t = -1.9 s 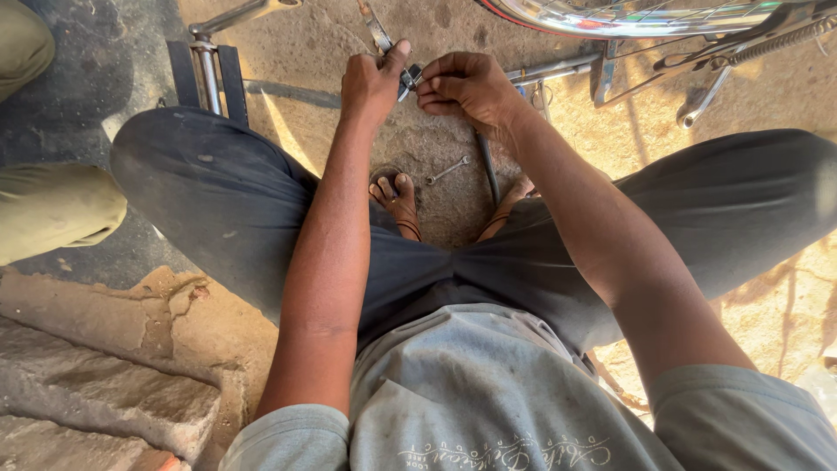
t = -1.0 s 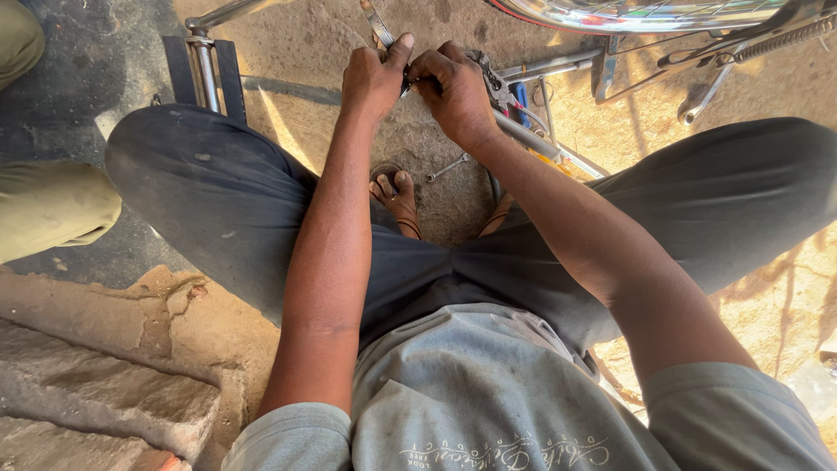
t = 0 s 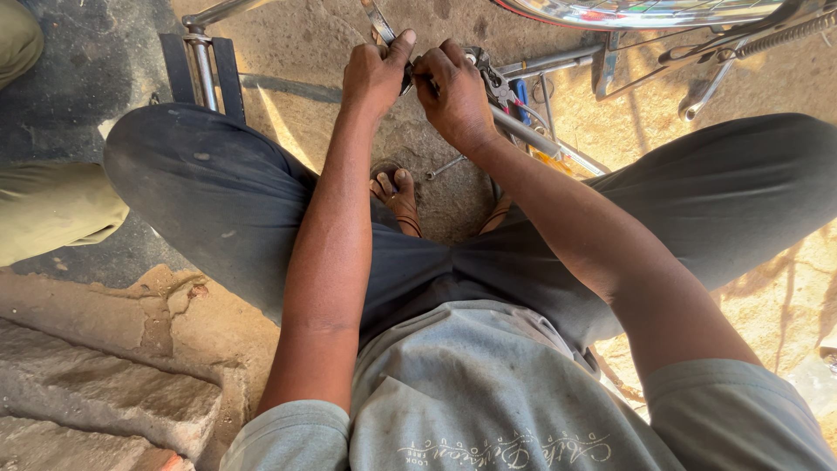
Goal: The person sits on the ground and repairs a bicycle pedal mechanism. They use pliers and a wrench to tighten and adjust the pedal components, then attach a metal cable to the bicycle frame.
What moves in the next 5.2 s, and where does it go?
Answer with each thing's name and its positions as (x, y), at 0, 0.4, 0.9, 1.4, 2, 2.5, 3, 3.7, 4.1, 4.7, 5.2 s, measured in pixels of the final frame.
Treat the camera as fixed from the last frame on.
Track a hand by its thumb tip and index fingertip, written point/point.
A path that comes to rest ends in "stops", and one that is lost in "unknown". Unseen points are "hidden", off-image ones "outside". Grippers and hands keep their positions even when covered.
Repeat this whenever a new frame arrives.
left hand: (410, 35)/(400, 79) (412, 41)/(406, 72) (413, 41)/(404, 73) (419, 42)/(409, 67) (420, 42)/(413, 66) (420, 42)/(412, 74) stops
right hand: (421, 81)/(423, 73) (419, 84)/(420, 74) (448, 65)/(445, 58) (431, 73)/(432, 67) (419, 83)/(415, 70) (417, 84)/(423, 72) (424, 85)/(425, 68) (419, 84)/(428, 70) (422, 82)/(431, 63) stops

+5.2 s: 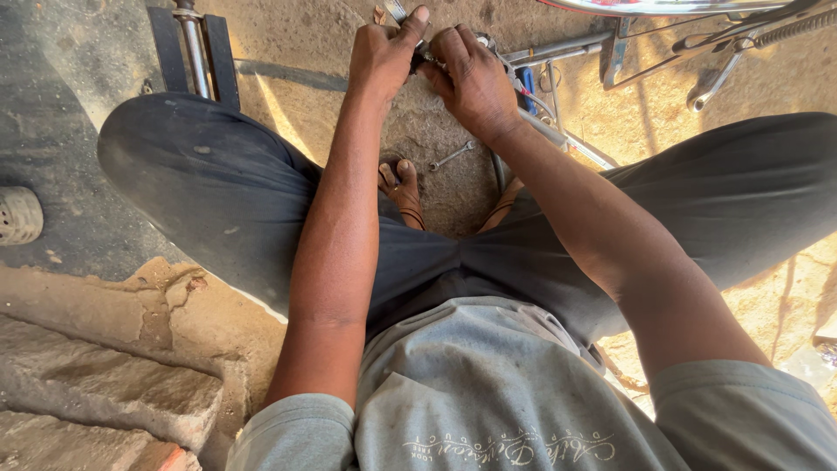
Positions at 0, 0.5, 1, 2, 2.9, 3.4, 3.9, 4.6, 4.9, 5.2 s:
metal bicycle brake stirrup with black pads: (408, 27) (409, 25) (408, 29) (410, 27) (408, 24) (402, 4) (397, 20) (383, 13) (382, 9) (378, 20)
left hand: (423, 13)/(409, 61) (422, 12)/(406, 64) (422, 13)/(412, 62) (424, 11)/(416, 59) (415, 10)/(379, 11) outside (367, 6)/outside (355, 6)/outside (342, 2)/(348, 1) (341, 9)/(345, 11)
right hand: (425, 67)/(437, 48) (429, 65)/(437, 51) (425, 65)/(438, 49) (429, 61)/(442, 47) (424, 58)/(441, 28) (447, 8)/outside unknown

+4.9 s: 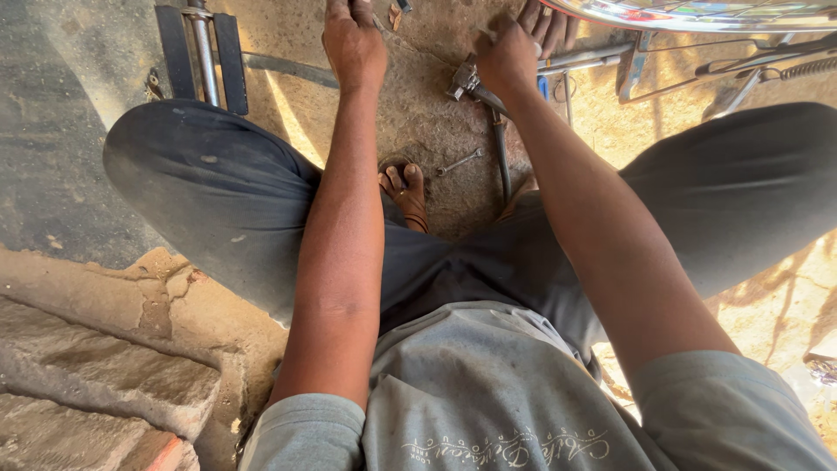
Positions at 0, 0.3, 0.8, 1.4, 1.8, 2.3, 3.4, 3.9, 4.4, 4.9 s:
metal bicycle brake stirrup with black pads: (396, 5) (392, 16) (400, 26) (403, 13) (379, 15) hidden hidden hidden (364, 8) (380, 9)
pliers with red-banded metal handles: hidden (516, 87) (516, 87) (454, 56) (433, 35) (412, 27) (382, 32) (380, 37) (370, 42) (358, 40)
left hand: outside (354, 2)/(358, 5) (358, 1)/(362, 3) outside/(361, 6) outside/(362, 11) (359, 5)/(357, 11) (358, 4)/(364, 7) (360, 6)/(368, 8) outside/(350, 5) (341, 4)/(350, 13)
right hand: (483, 36)/(493, 27) (527, 67)/(527, 61) (522, 114)/(545, 104) (449, 92)/(455, 99) (411, 79)/(420, 69) (398, 47)/(417, 63) (392, 67)/(385, 32) (388, 71)/(383, 74) (394, 93)/(377, 96) (378, 95)/(362, 99)

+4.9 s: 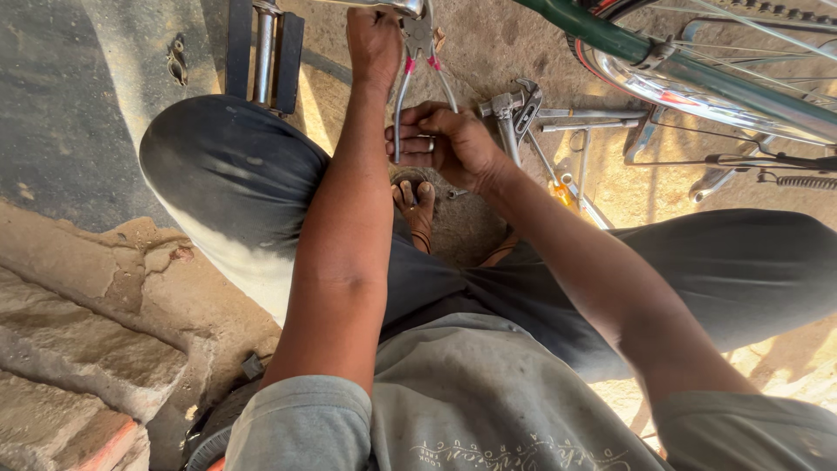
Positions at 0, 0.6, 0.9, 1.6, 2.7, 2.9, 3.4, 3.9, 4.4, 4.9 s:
metal bicycle brake stirrup with black pads: (427, 32) (452, 39) (457, 62) (457, 58) (458, 44) (458, 41) (458, 40) (456, 30) (455, 20) outside
pliers with red-banded metal handles: (421, 65) (474, 144) (468, 156) (468, 156) (468, 156) (468, 156) (468, 156) (468, 156) (468, 156) (466, 147)
left hand: (389, 20)/(397, 30) (446, 14)/(447, 27) (443, 28)/(460, 32) (429, 21)/(445, 31) outside/(453, 5) outside outside outside/(442, 6) outside (437, 38)/(393, 28)
right hand: (424, 119)/(406, 120) (459, 170)/(452, 167) (495, 87)/(489, 77) (483, 47)/(465, 61) (460, 46)/(449, 64) (475, 35)/(472, 32) (456, 56)/(452, 54) (447, 59)/(444, 60) (461, 50)/(466, 44) (453, 162)/(477, 136)

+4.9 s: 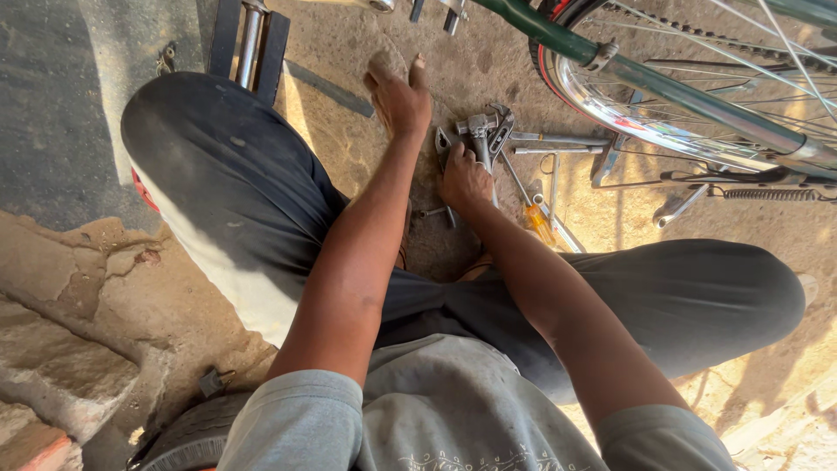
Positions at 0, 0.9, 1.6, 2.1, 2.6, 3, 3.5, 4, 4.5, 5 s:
metal bicycle brake stirrup with black pads: (438, 10) (426, 70) (425, 74) (427, 74) (425, 73) (424, 73) (428, 74) (429, 74) (424, 71) (440, 83)
pliers with red-banded metal handles: (449, 161) (491, 128) (494, 155) (490, 155) (492, 152) (495, 155) (499, 148) (496, 152) (493, 148) (520, 158)
left hand: (426, 61)/(387, 51) (434, 67)/(447, 90) (434, 74)/(443, 100) (434, 75)/(445, 96) (431, 74)/(445, 94) (430, 74)/(443, 95) (431, 72)/(447, 92) (435, 73)/(448, 92) (424, 71)/(441, 84) (446, 77)/(459, 93)
right hand: (436, 177)/(460, 154) (477, 157)/(496, 143) (499, 179)/(492, 143) (483, 179)/(483, 152) (489, 178)/(487, 147) (481, 184)/(489, 151) (503, 166)/(492, 136) (498, 176)/(488, 151) (475, 176)/(478, 147) (487, 192)/(497, 155)

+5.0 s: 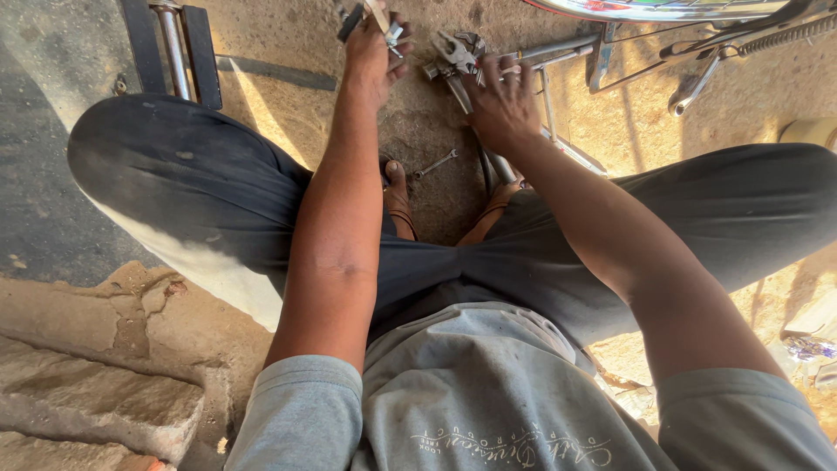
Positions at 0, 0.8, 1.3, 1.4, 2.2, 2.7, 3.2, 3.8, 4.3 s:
metal bicycle brake stirrup with black pads: (374, 18) (424, 27) (419, 25) (419, 25) (407, 27) (406, 29) (406, 28) (399, 28) (396, 29)
pliers with red-banded metal handles: (469, 69) (499, 62) stops
small silver wrench: (437, 162) hidden hidden hidden (437, 54) (435, 58) (435, 66) (421, 37) (421, 40)
left hand: (378, 8)/(400, 23) (432, 12)/(459, 23) (430, 20)/(453, 24) (426, 20)/(447, 24) (410, 20)/(434, 26) (410, 18)/(430, 30) (410, 20)/(428, 28) (406, 18)/(420, 30) (402, 21)/(421, 33)
right hand: (462, 124)/(461, 79) (437, 175)/(431, 169) (444, 167)/(433, 152) (446, 150)/(443, 138) (438, 54)/(445, 52) (432, 59)/(441, 59) (437, 69)/(438, 76) (446, 31)/(430, 30) (436, 35)/(434, 27)

